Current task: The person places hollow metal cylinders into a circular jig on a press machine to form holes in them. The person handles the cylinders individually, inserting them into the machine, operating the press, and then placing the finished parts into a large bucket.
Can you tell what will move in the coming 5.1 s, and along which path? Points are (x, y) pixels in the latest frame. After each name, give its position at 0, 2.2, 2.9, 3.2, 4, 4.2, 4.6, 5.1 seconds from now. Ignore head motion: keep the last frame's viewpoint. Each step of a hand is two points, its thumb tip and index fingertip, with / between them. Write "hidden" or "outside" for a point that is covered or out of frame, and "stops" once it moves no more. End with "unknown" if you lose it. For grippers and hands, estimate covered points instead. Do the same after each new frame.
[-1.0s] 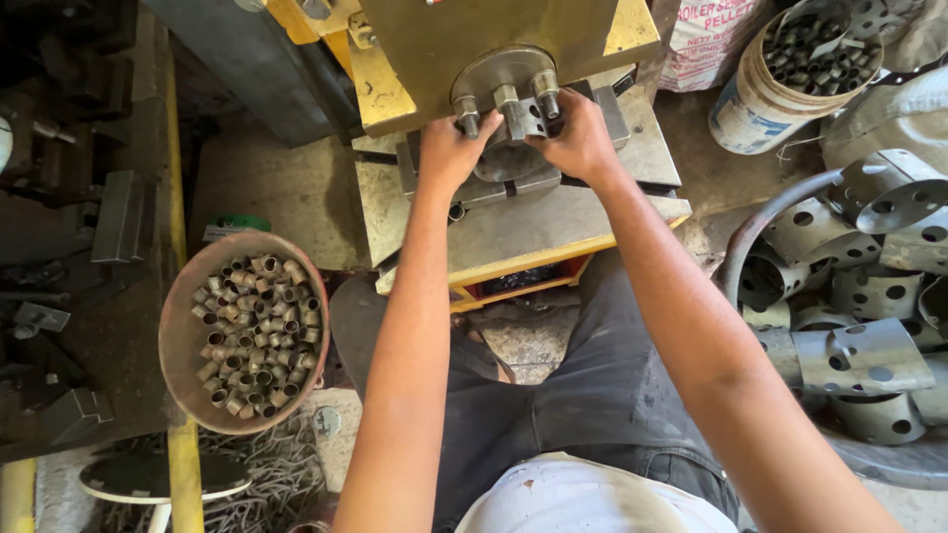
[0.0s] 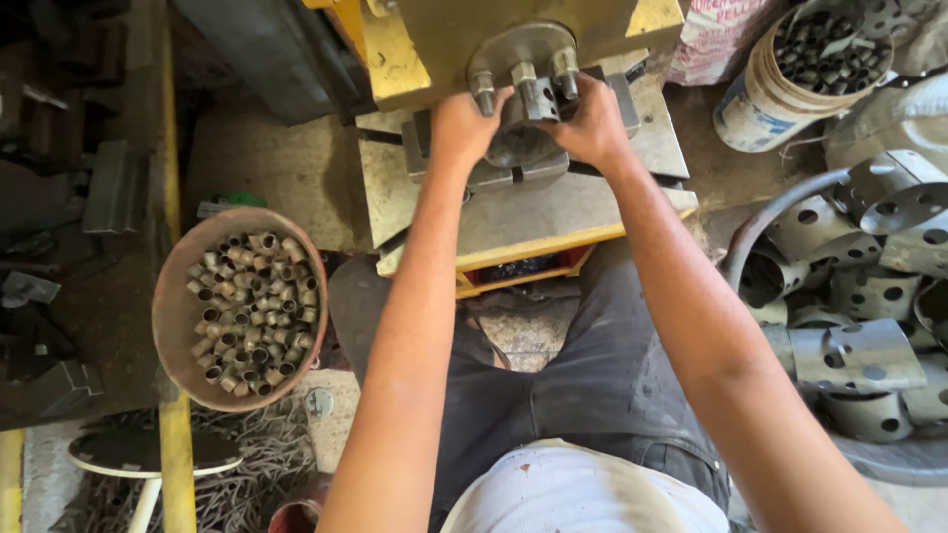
perforated metal cylinder: (530, 118) (534, 128) (506, 249) (500, 250) (522, 142) (516, 116) (525, 122) (523, 120)
small metal bushing: hidden hidden hidden hidden (362, 238) (450, 127) hidden hidden
left hand: (511, 90)/(484, 93) (513, 134)/(462, 89) (477, 280)/(429, 223) (305, 268)/(263, 252) (379, 232)/(347, 225) (467, 142)/(444, 116) (513, 101)/(490, 110) (514, 97)/(490, 94)

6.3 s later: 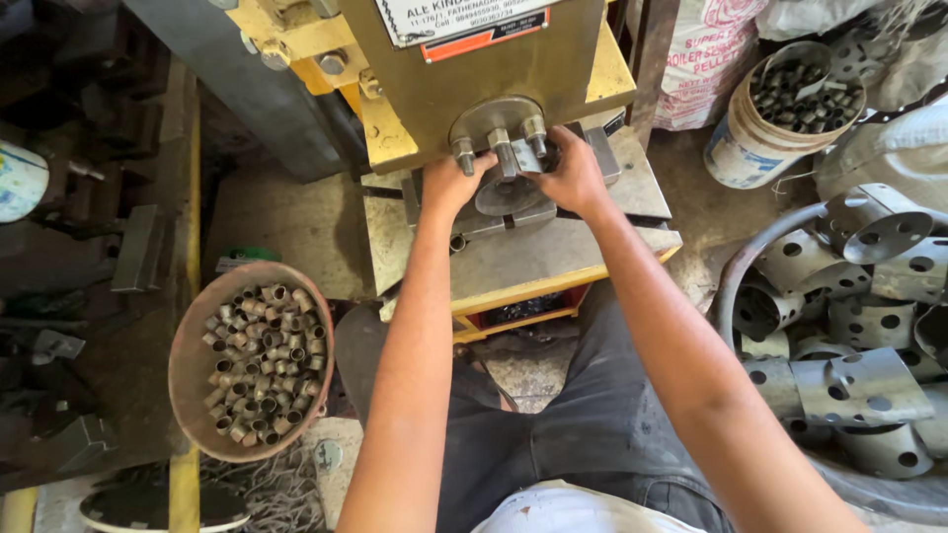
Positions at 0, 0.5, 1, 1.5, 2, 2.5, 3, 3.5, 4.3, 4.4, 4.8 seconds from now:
perforated metal cylinder: (511, 175) (509, 176) (515, 172) (513, 170) (513, 172) (513, 172) (627, 293) (816, 380) outside outside hidden
left hand: (496, 159)/(478, 152) (494, 162)/(479, 156) (496, 192)/(467, 145) (492, 190)/(471, 154) (492, 189)/(460, 141) (502, 204)/(463, 153) (583, 354)/(595, 322) (708, 426)/(745, 396) (601, 352)/(615, 330) stops
right hand: (524, 173)/(542, 141) (524, 175)/(542, 144) (529, 173)/(542, 143) (529, 171)/(538, 141) (530, 170)/(547, 147) (537, 183)/(544, 146) (671, 310)/(677, 302) (820, 419)/(881, 417) outside outside (891, 453)/(935, 459)

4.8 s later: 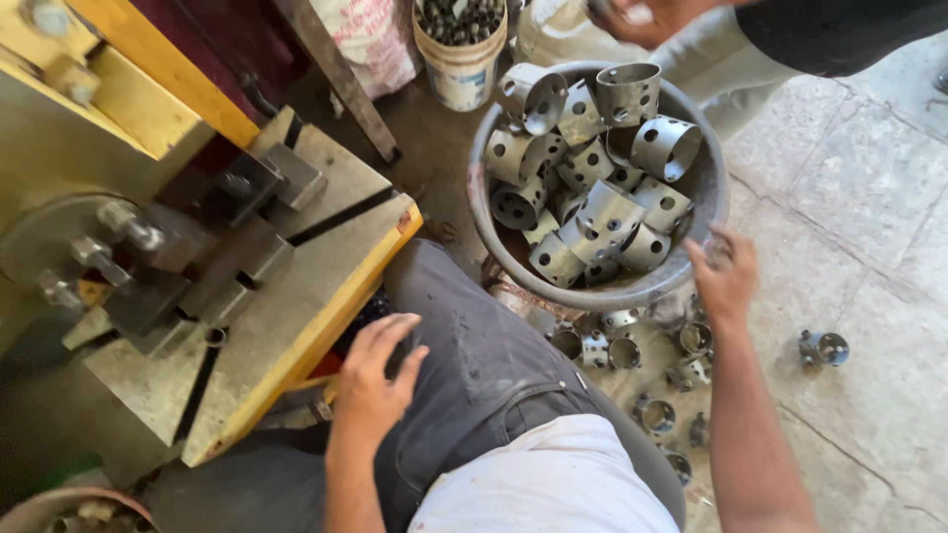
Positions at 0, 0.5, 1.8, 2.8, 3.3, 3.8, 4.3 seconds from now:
perforated metal cylinder: (604, 221) (599, 220) (279, 313) (201, 299) (191, 248) (201, 244) (219, 239)
small metal bushing: hidden hidden (283, 302) (211, 328) (157, 271) hidden hidden
left hand: (422, 345)/(412, 312) (587, 209)/(582, 136) (304, 304)/(268, 292) (229, 315)/(195, 302) (169, 244)/(148, 237) (184, 215)/(177, 225) (200, 206)/(192, 208)
right hand: (688, 248)/(713, 232) (629, 231)/(631, 226) (384, 286)/(376, 269) (302, 261)/(267, 219) (245, 223)/(231, 175) (249, 223)/(228, 164) (253, 216)/(240, 175)

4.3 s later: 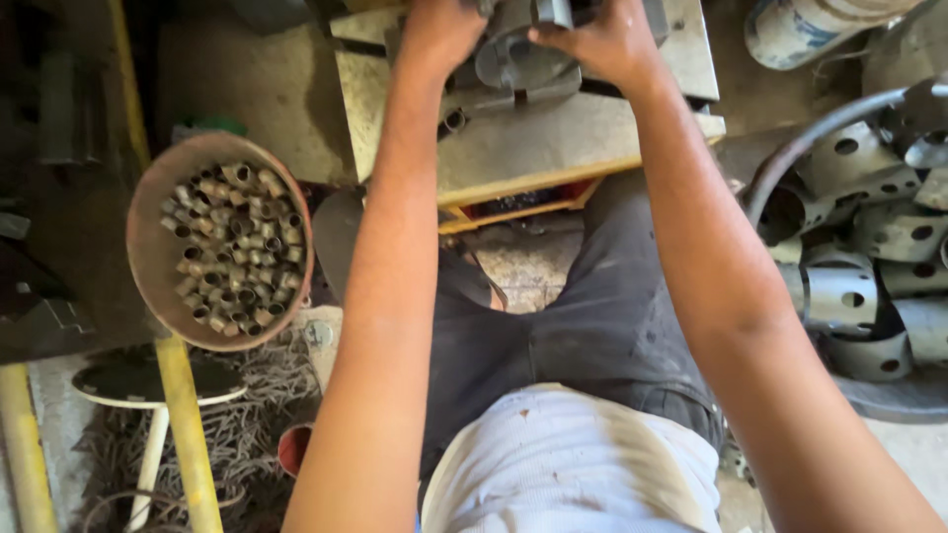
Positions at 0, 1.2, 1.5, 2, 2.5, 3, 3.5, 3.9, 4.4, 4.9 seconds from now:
perforated metal cylinder: (526, 44) (527, 46) (524, 45) (522, 39) (520, 40) (521, 41) (528, 45) (573, 151) (655, 255) (675, 296)
right hand: (540, 40)/outside (548, 28)/outside (547, 28)/outside (546, 26)/outside (547, 27)/outside (559, 32)/outside (605, 68)/(629, 0) (916, 43)/outside (666, 313)/(765, 238) (714, 377)/(796, 313)

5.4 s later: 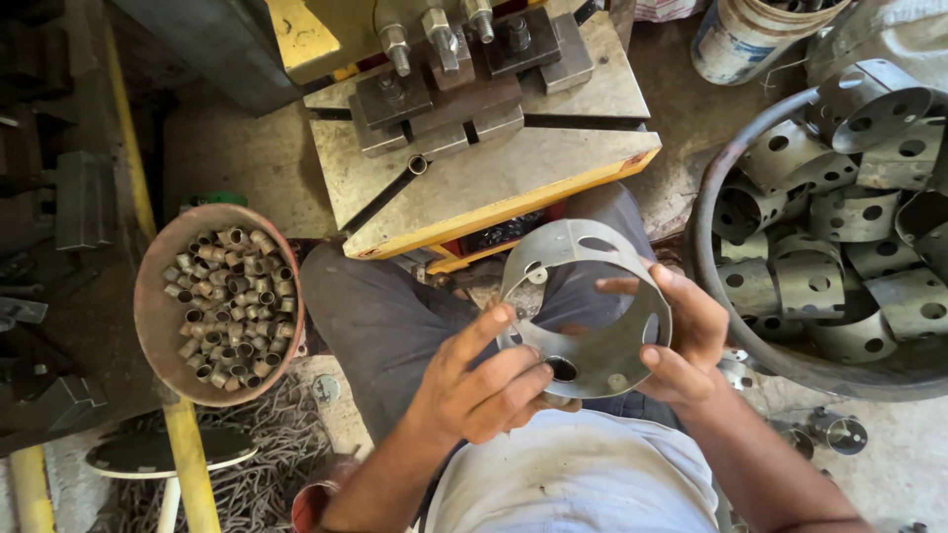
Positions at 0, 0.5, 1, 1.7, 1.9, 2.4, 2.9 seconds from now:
perforated metal cylinder: (584, 308) (570, 298) (553, 280) (526, 268) (527, 268) (505, 208) (468, 85)
small metal bushing: (558, 379) (518, 351) (490, 291) (473, 278) hidden hidden hidden
small dark metal bushing: hidden hidden hidden hidden (891, 173) (589, 134) hidden
left hand: (543, 373)/(541, 367) (528, 361)/(511, 324) (540, 335)/(508, 247) (524, 304)/(491, 245) (523, 305)/(493, 245) (504, 232)/(462, 182) (475, 100)/(424, 58)
right hand: (641, 352)/(665, 279) (575, 323)/(599, 233) (574, 288)/(584, 241) (934, 144)/(895, 123) (925, 162)/(917, 145) (597, 135)/(603, 120) (504, 60)/(514, 45)

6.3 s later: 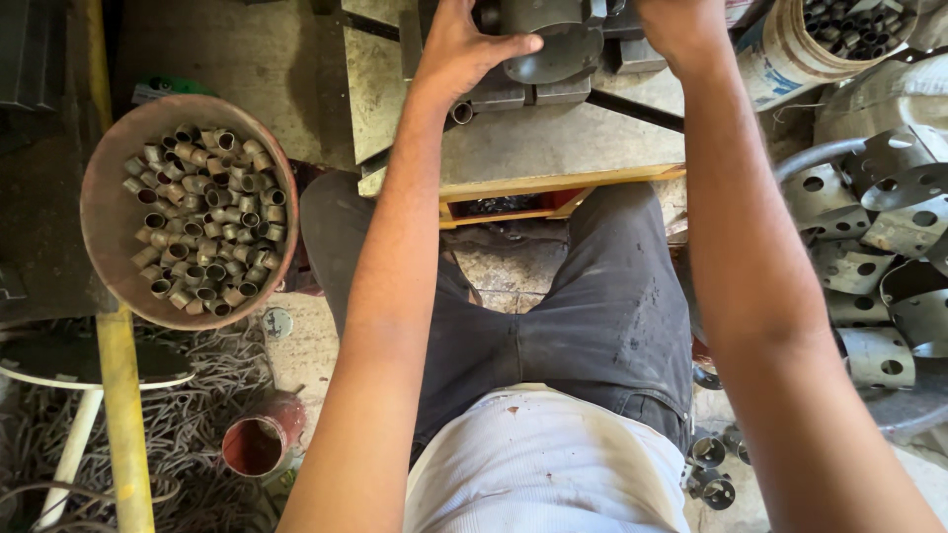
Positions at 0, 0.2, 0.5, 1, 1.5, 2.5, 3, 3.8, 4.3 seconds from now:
perforated metal cylinder: (548, 37) (549, 36) (550, 34) (549, 38) (560, 59) (623, 222) (608, 290) (634, 298) (626, 285)
small dark metal bushing: hidden hidden hidden hidden hidden (696, 297) (672, 290) (703, 307) (711, 299)
left hand: (533, 44)/outside (538, 43)/outside (537, 44)/outside (537, 49)/outside (542, 112)/(514, 6) (631, 349)/(628, 306) (625, 393)/(603, 240) (627, 395)/(654, 266) (591, 309)/(567, 218)

